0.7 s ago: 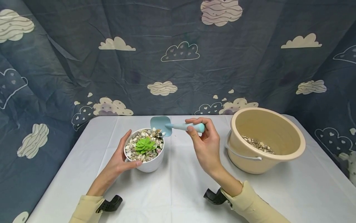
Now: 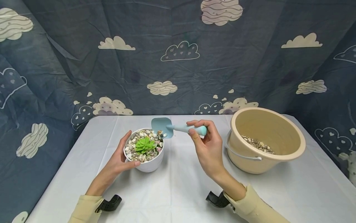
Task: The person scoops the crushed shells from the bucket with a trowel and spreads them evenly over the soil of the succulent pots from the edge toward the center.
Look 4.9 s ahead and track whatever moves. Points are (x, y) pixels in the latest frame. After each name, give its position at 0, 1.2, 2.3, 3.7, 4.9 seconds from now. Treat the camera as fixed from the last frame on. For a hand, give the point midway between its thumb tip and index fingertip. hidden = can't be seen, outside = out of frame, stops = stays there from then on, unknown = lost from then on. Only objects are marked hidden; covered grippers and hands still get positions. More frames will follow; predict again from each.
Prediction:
light blue trowel: (176, 128) (172, 128) (179, 124) (203, 119) (259, 112)
right hand: (197, 129) (191, 131) (200, 127) (230, 117) (297, 99)

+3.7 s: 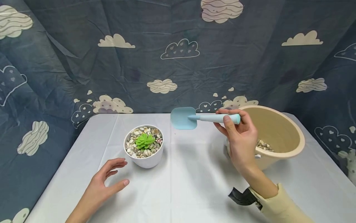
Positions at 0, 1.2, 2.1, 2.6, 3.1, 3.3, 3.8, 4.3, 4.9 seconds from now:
light blue trowel: (202, 117) (259, 110) (275, 114) (270, 121) (263, 126) (260, 130) (262, 131) (270, 130) (275, 125)
left hand: (133, 168) (190, 165) (222, 143) (240, 132) (248, 129) stops
right hand: (230, 115) (297, 98) (307, 97) (289, 104) (275, 111) (273, 113) (278, 111) (295, 111) (304, 112)

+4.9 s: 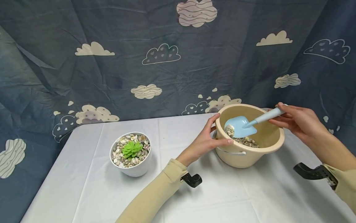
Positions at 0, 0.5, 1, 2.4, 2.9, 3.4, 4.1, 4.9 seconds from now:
light blue trowel: (255, 121) (257, 119) (248, 118) (202, 118) (188, 123) (182, 126) (176, 130) (173, 131)
left hand: (230, 127) (229, 126) (227, 127) (192, 155) (170, 171) (129, 179) (126, 157) (129, 149)
right hand: (279, 107) (286, 107) (279, 105) (233, 109) (218, 113) (210, 115) (204, 119) (198, 120)

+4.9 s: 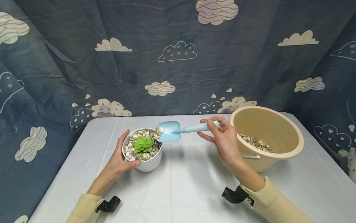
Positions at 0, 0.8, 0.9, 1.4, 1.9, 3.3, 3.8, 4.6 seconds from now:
light blue trowel: (185, 130) (184, 129) (184, 129) (183, 129) (183, 130) (188, 125) (215, 116) (263, 96)
right hand: (212, 121) (207, 122) (207, 123) (206, 125) (206, 128) (216, 122) (250, 105) (304, 82)

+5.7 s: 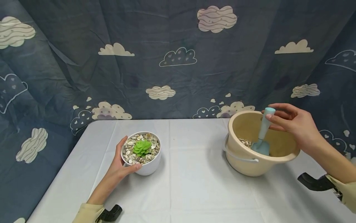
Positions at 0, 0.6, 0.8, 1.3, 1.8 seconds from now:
light blue trowel: (262, 135) (260, 136) (257, 137) stops
right hand: (271, 112) (265, 114) (261, 114) (259, 114) (262, 109)

